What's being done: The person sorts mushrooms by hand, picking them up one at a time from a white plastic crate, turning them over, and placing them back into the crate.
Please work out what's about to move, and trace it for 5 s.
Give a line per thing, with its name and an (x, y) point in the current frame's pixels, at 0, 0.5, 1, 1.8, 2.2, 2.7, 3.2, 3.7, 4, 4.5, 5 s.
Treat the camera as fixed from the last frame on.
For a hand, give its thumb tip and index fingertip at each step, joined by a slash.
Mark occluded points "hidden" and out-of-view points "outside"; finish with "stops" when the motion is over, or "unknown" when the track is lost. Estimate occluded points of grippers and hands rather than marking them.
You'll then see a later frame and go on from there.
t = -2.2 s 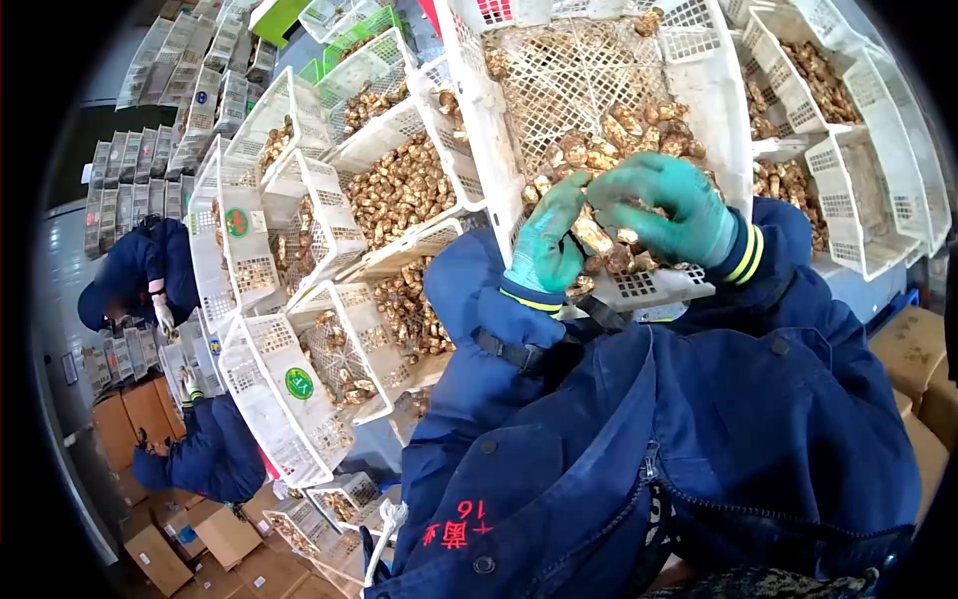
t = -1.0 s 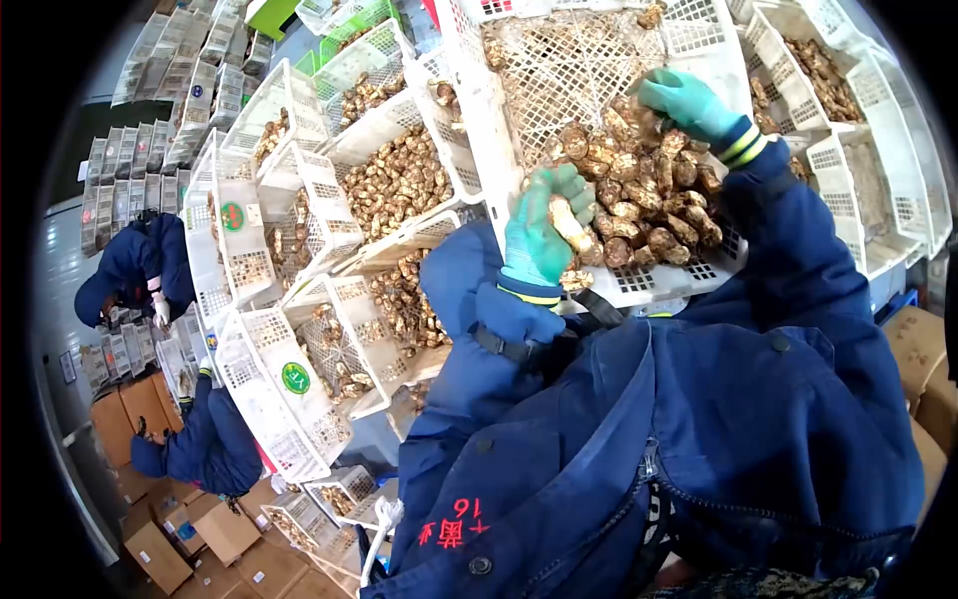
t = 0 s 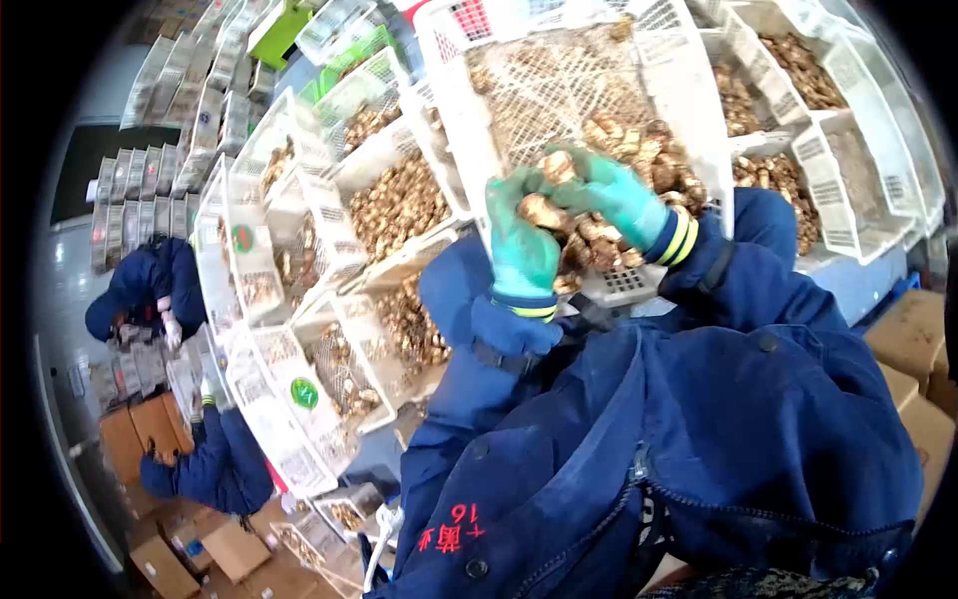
pale-stemmed mushroom: (543, 213) (587, 254) (737, 112) hidden hidden hidden hidden hidden hidden hidden hidden
short brown-capped mushroom: (557, 168) (598, 201) (752, 85) hidden hidden hidden hidden hidden hidden hidden hidden
stubby mottled mushroom: hidden hidden hidden (632, 160) (613, 212) (549, 225) (548, 236) (562, 205) (639, 179) hidden hidden
left hand: (494, 188)/(526, 171) (544, 188)/(558, 171) (530, 181)/(548, 169) (520, 200)/(548, 194) (581, 202)/(583, 180) (520, 196)/(553, 179) (524, 205)/(554, 187) (528, 197)/(553, 172) (537, 191)/(560, 172) (527, 192)/(565, 184) (515, 196)/(559, 187)
right hand: (562, 191)/(548, 160) (577, 228)/(575, 224) (766, 92)/(753, 90) (635, 175)/(633, 158) (619, 179)/(604, 164) (629, 198)/(634, 187) (596, 181)/(581, 182) (563, 237)/(558, 174) (648, 201)/(629, 192) (728, 94)/(704, 79) (659, 145)/(650, 132)

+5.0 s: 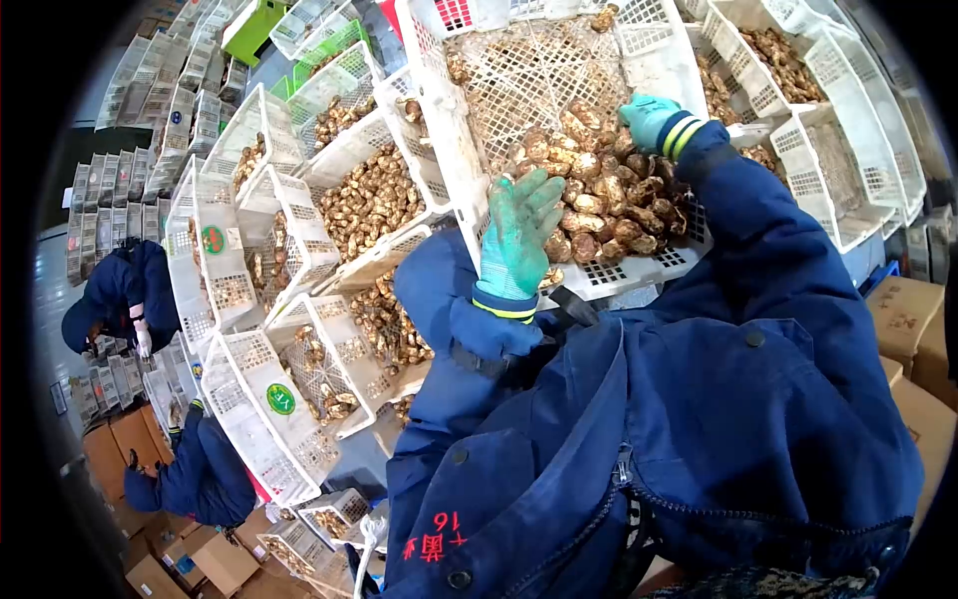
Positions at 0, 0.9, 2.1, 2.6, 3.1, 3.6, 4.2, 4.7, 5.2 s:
small cream mushroom: hidden (554, 196) (507, 194) (340, 165) hidden hidden hidden hidden hidden
oblong cream and brown mushroom: hidden hidden hidden hidden (601, 167) (568, 189) (496, 208) (504, 223) (502, 233)
left hand: (498, 185)/(541, 176) (578, 203)/(548, 176) (527, 195)/(516, 179) (318, 189)/(329, 164) (481, 208)/(504, 188) (536, 189)/(543, 176) (496, 196)/(513, 177) (512, 204)/(514, 183) (463, 197)/(515, 195)
right hand: (641, 135)/(631, 123) (585, 182)/(559, 147) (605, 219)/(608, 198) (593, 219)/(595, 192) (605, 162)/(592, 165) (598, 195)/(581, 165) (597, 231)/(602, 217) (582, 233)/(584, 206) (583, 223)/(586, 208)

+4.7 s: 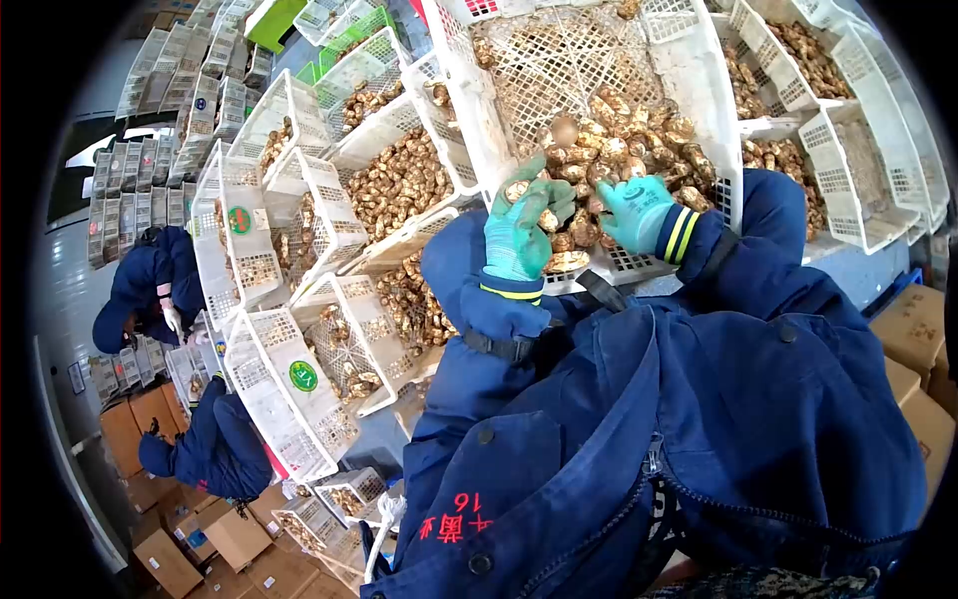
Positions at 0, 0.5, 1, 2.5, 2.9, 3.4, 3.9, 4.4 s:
oblong cream and brown mushroom: (530, 205) (527, 215) (549, 199) hidden hidden hidden hidden hidden
small mottled mushroom: hidden (606, 207) (568, 187) hidden hidden hidden hidden hidden
round-capped mushroom: hidden hidden hidden hidden (602, 114) (554, 197) (537, 186) (523, 191)
left hand: (537, 186)/(540, 165) (489, 178)/(541, 177) (511, 173)/(542, 156) (509, 173)/(557, 166) (516, 168)/(564, 165) (532, 172)/(571, 161) (533, 184)/(549, 163) (543, 198)/(551, 170)
right hand: (608, 218)/(611, 192) (610, 208)/(612, 194) (558, 210)/(569, 199) (592, 113)/(600, 89) (601, 120)/(608, 104) (607, 155)/(575, 138) (621, 157)/(616, 143) (624, 174)/(605, 172)

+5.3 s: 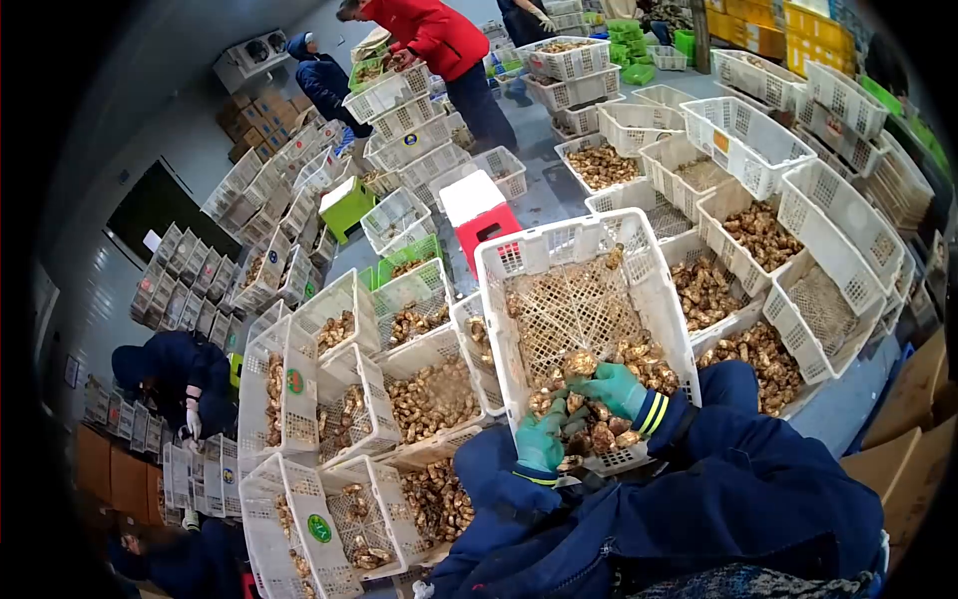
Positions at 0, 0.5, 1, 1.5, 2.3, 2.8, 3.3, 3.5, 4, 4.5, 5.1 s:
round-capped mushroom: (542, 403) (526, 403) (520, 403) (506, 404) (521, 408) (523, 401) (533, 398) (526, 397) (538, 391) (534, 389) (573, 392)
long-stemmed mushroom: (581, 367) (572, 397) (557, 402) (559, 379) (543, 398) (566, 378) (595, 389) (600, 387) (576, 399) (630, 373) (782, 309)
left hand: (555, 408)/(554, 393) (549, 412)/(552, 384) (520, 401)/(533, 385) (517, 399)/(529, 381) (533, 401)/(544, 385) (533, 403)/(542, 388) (549, 401)/(559, 387) (540, 395)/(552, 379) (534, 388)/(540, 373) (537, 394)/(552, 380) (578, 392)/(590, 385)
right hand: (581, 385)/(588, 385) (586, 418)/(585, 415) (570, 404)/(566, 397) (588, 390)/(578, 393) (583, 382)/(574, 378) (579, 403)/(569, 388) (603, 371)/(581, 382) (605, 373)/(581, 389) (591, 418)/(575, 413) (638, 367)/(621, 372) (778, 314)/(772, 308)

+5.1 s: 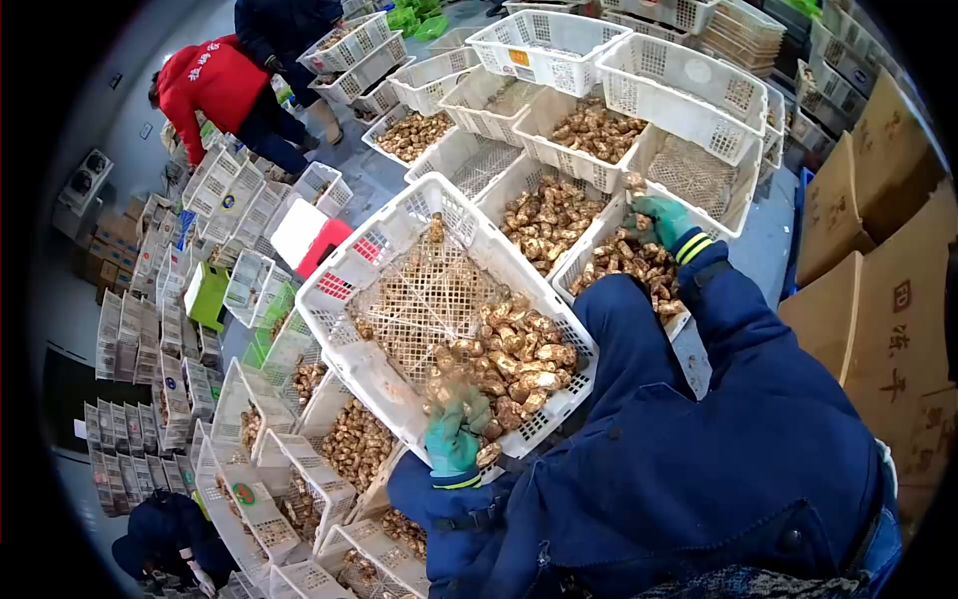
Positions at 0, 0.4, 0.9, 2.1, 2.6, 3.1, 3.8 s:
long-stemmed mushroom: (638, 201) (654, 233) (674, 102) hidden hidden hidden hidden
slender mottled mushroom: hidden hidden hidden (459, 404) (474, 361) (501, 353) (501, 352)
left hand: (446, 396)/(458, 379) (466, 397)/(461, 382) (469, 401)/(464, 390) (453, 411)/(466, 406) (455, 415)/(458, 400) (453, 400)/(462, 392) (451, 406)/(457, 393)
right hand: (635, 208)/(625, 204) (654, 236)/(647, 236) (679, 108)/(660, 112) (459, 387)/(442, 394) (485, 368)/(469, 368) (512, 357)/(503, 358) (522, 361)/(515, 364)

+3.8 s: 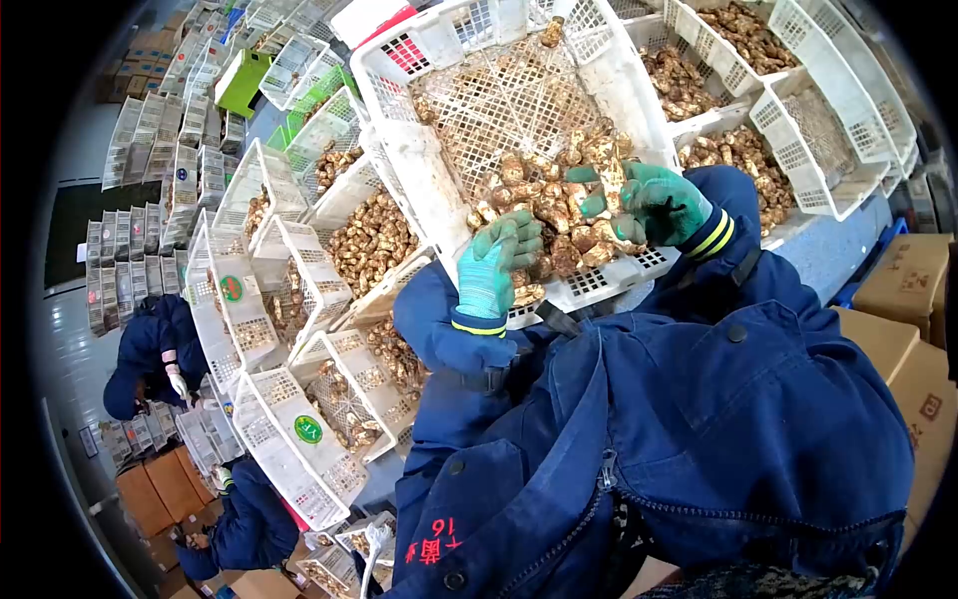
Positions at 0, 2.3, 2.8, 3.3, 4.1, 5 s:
thick brown mushroom: hidden hidden (580, 239) (564, 208) (540, 226) (680, 30)
left hand: (516, 227)/(525, 214) (503, 220)/(543, 224) (501, 221)/(539, 222) (547, 250)/(561, 234) (546, 247)/(529, 198) (522, 223)/(520, 205)
right hand: (632, 208)/(624, 207) (634, 246)/(610, 217) (590, 273)/(587, 256) (616, 190)/(592, 188) (543, 215)/(546, 221) (718, 43)/(690, 34)

